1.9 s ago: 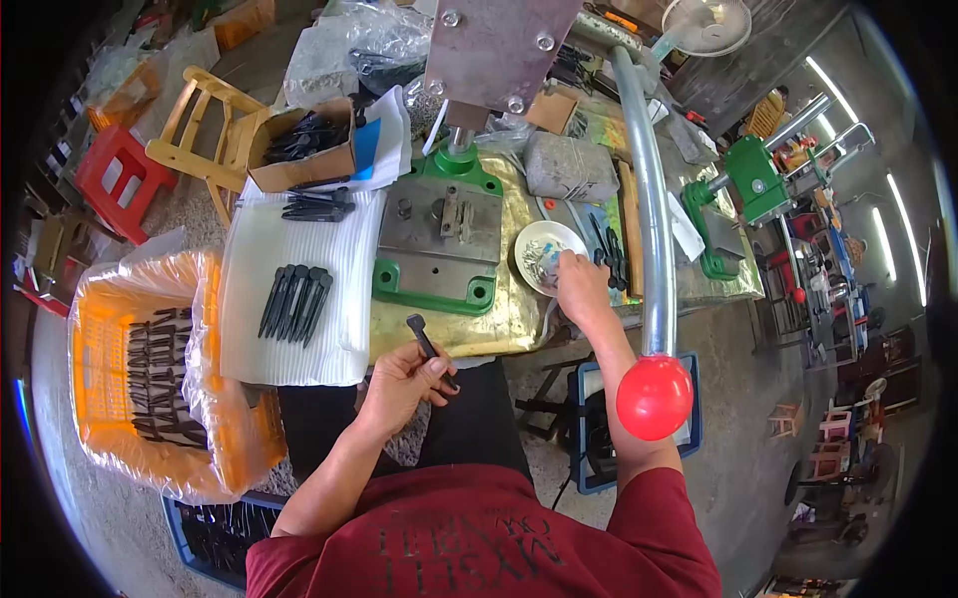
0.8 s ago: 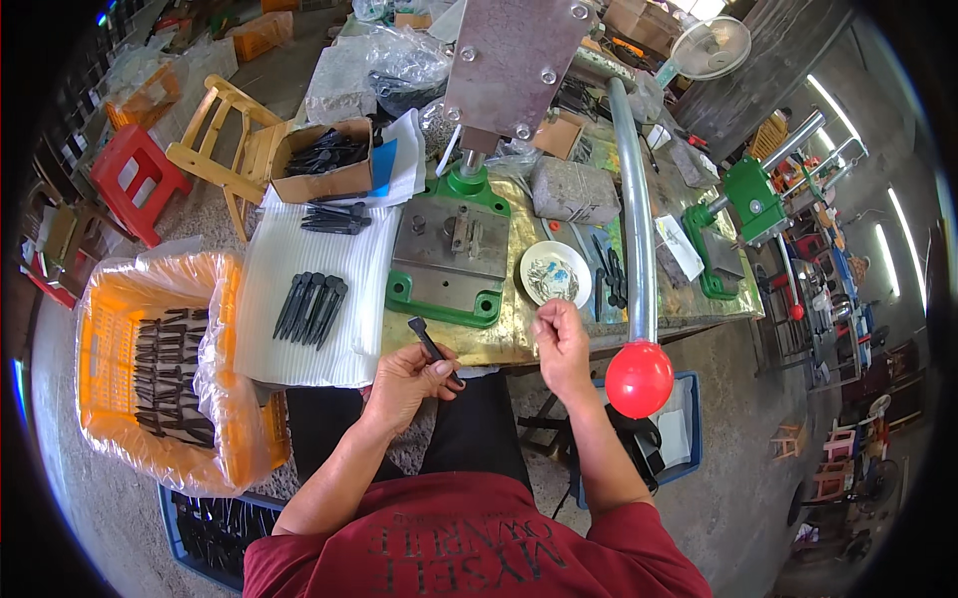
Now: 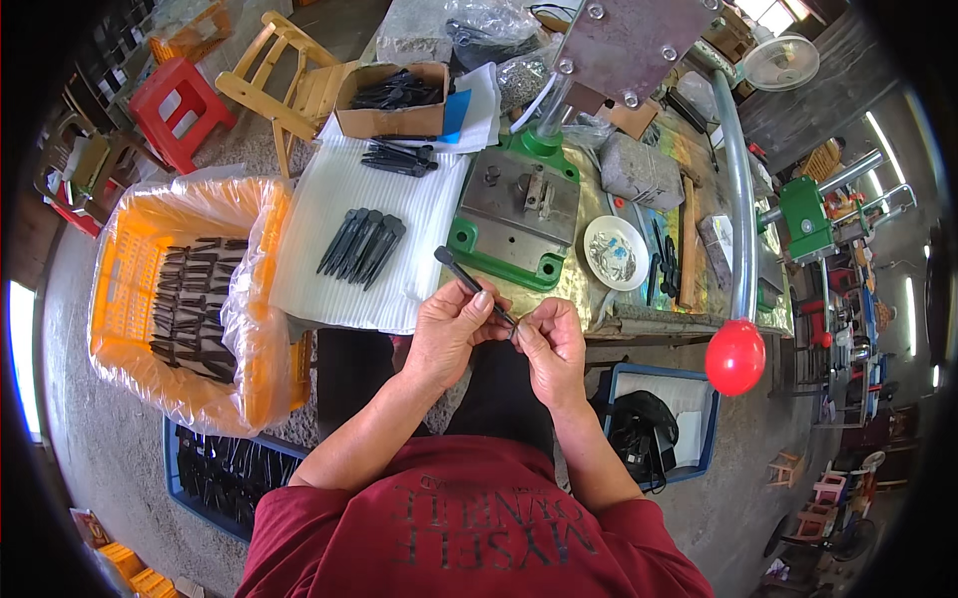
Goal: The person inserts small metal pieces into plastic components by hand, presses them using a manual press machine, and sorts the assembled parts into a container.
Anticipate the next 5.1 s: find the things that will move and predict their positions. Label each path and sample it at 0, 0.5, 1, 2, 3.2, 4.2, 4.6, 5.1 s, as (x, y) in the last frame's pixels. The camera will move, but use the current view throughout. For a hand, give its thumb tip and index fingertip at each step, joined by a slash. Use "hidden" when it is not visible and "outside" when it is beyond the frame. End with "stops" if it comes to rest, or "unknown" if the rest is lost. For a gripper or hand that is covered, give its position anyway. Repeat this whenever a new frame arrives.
black plastic tweezer-like piece: (470, 284) (477, 289) (476, 289) (464, 286) (499, 153) (532, 159) stops
metal press lever with red ball knob: (744, 224) (744, 224) (744, 224) (744, 224) (744, 224) (744, 224) (744, 224) (749, 193)
left hand: (484, 291)/(492, 289) (493, 303)/(499, 300) (493, 302)/(498, 300) (480, 289)/(486, 288) (513, 167)/(513, 164) (534, 169)/(530, 163) stops
right hand: (524, 327)/(538, 312) (522, 330)/(536, 315) (520, 328)/(536, 314) (518, 321)/(514, 323) (552, 325)/(545, 327) (563, 336)/(557, 338) (703, 322)/(703, 300) (717, 362)/(714, 325)

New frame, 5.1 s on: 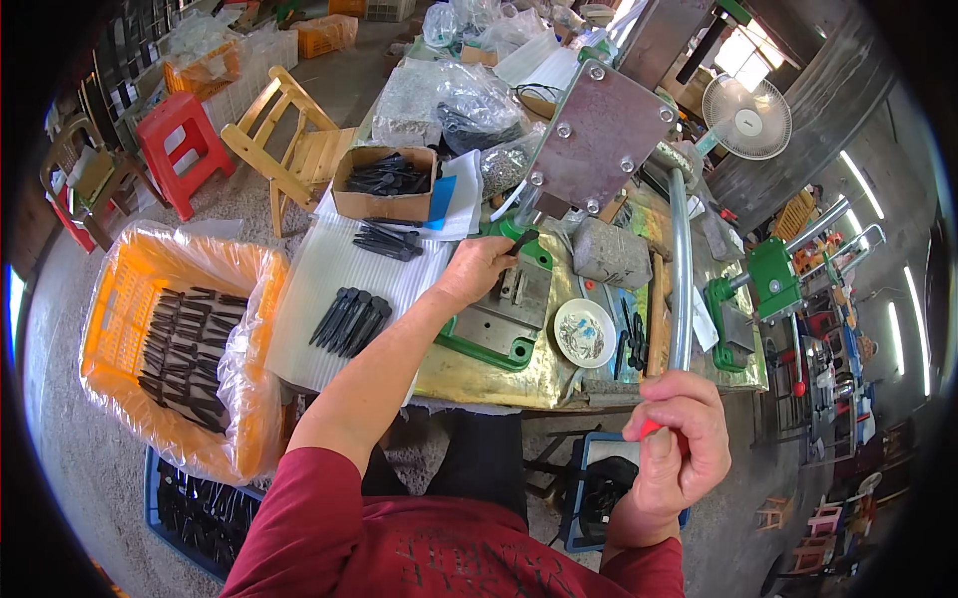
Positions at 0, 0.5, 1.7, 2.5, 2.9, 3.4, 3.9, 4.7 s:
black plastic tweezer-like piece: (515, 248) (519, 251) (516, 251) (514, 247) (507, 231) (445, 252) (410, 278) (341, 302)
left hand: (514, 259)/(510, 251) (512, 261)/(508, 254) (514, 262)/(510, 255) (513, 258)/(509, 251) (507, 248)/(505, 246) (461, 259)/(465, 261) (421, 282)/(427, 278) (364, 331)/(351, 321)
right hand: (651, 437)/(655, 405) (657, 420)/(653, 419) (638, 412)/(647, 414) (604, 431)/(622, 406) (657, 478)/(673, 376) (596, 420)/(584, 406) (521, 428)/(514, 424) (514, 426)/(506, 420)

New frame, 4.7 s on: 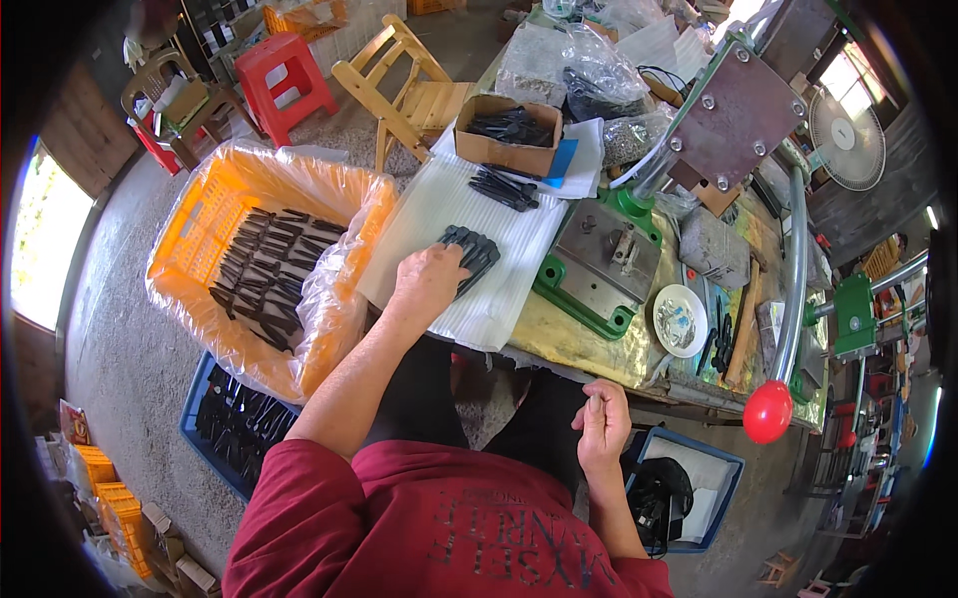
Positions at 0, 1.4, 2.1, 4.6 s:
black plastic tweezer-like piece: hidden (499, 194) (551, 308) (555, 350)
left hand: (464, 273)/(453, 260) (495, 206)/(494, 191) (561, 319)/(558, 319) (564, 365)/(565, 365)
right hand: (597, 395)/(589, 389) (568, 396)/(564, 392) (574, 367)/(561, 367) (690, 335)/(691, 328)

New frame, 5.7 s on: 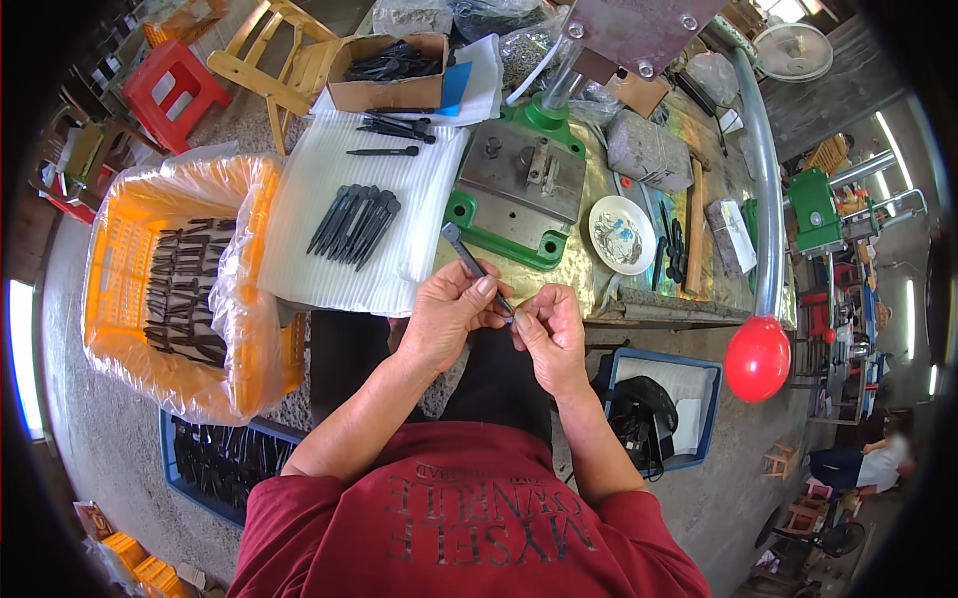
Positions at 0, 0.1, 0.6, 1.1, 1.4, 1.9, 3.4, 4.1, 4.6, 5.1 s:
black plastic tweezer-like piece: (476, 268) (475, 269) (482, 274) (470, 266) (468, 235) (506, 123) (520, 122) (545, 135) stops
metal press lever with red ball knob: (769, 209) (769, 209) (769, 209) (769, 209) (769, 209) (769, 209) (769, 209) (769, 209) (769, 188) (692, 172)
left hand: (489, 277)/(495, 272) (489, 278)/(496, 274) (496, 288)/(500, 280) (489, 277)/(493, 270) (487, 245)/(492, 241) (519, 138)/(520, 132) (527, 136)/(527, 133) (541, 146)/(541, 136) stops
right hand: (521, 313)/(535, 302) (520, 313)/(535, 302) (520, 313)/(537, 305) (523, 298)/(536, 293) (538, 298)/(538, 296) (553, 320)/(553, 319) (551, 329)/(552, 327) (764, 374)/(790, 319) (751, 347)/(750, 332) (594, 279)/(612, 284)

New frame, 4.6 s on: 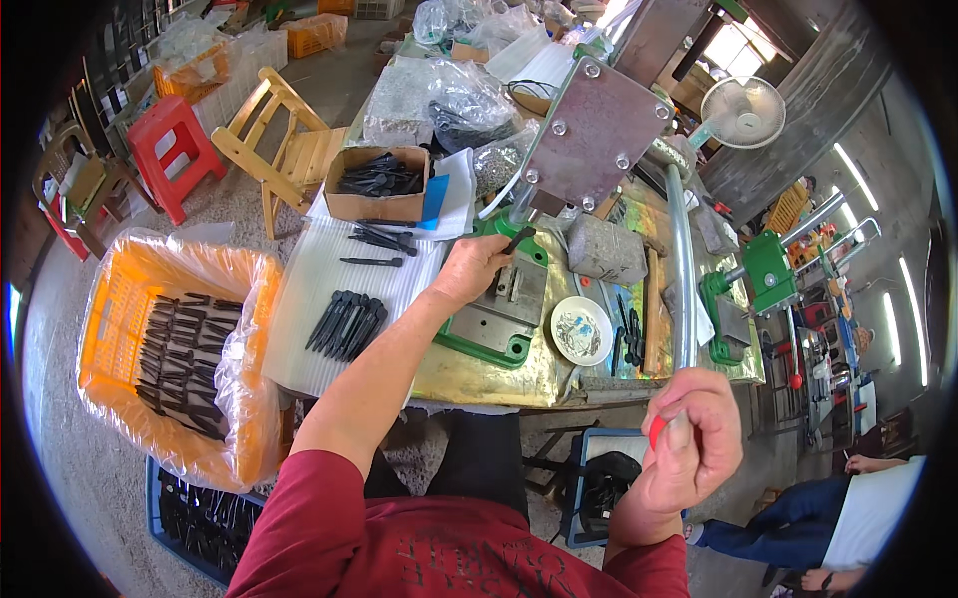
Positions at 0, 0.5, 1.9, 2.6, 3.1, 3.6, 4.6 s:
black plastic tweezer-like piece: (512, 247) (512, 247) (513, 246) (483, 237) (424, 248) (347, 299) hidden
metal press lever with red ball knob: (684, 292) (635, 272) (636, 269) (672, 290) (680, 308) stops
left hand: (508, 257)/(505, 250) (510, 258)/(504, 249) (509, 258)/(503, 251) (492, 251)/(494, 249) (440, 259)/(443, 253) (349, 318)/(341, 304) (360, 263)/(359, 257)
right hand: (662, 419)/(667, 407) (553, 373)/(567, 376) (555, 378)/(567, 378) (617, 473)/(645, 388) (631, 422)/(635, 394) (536, 422)/(537, 406) (512, 420)/(512, 409)

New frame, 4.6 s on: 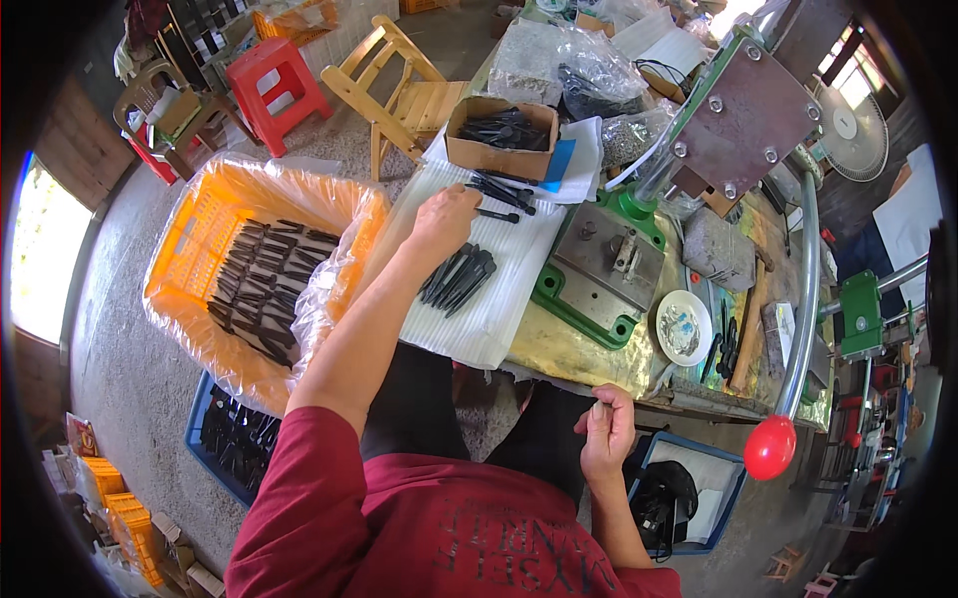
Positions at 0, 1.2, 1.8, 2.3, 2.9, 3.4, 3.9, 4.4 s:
black plastic tweezer-like piece: (491, 214) (580, 408) (563, 406) (563, 404) (570, 376) (561, 340) (553, 345) (555, 353)
left hand: (473, 213)/(472, 207) (556, 420)/(556, 410) (553, 417)/(557, 418) (552, 418)/(556, 419) (566, 394)/(570, 387) (564, 350)/(570, 350) (557, 353)/(563, 351) (562, 362)/(566, 362)
right hand: (598, 405)/(600, 393) (588, 403)/(586, 400) (688, 340)/(692, 336) (676, 336)/(676, 332) (688, 341)/(696, 335) (589, 385)/(604, 377) (580, 389)/(594, 381) (580, 392)/(596, 388)

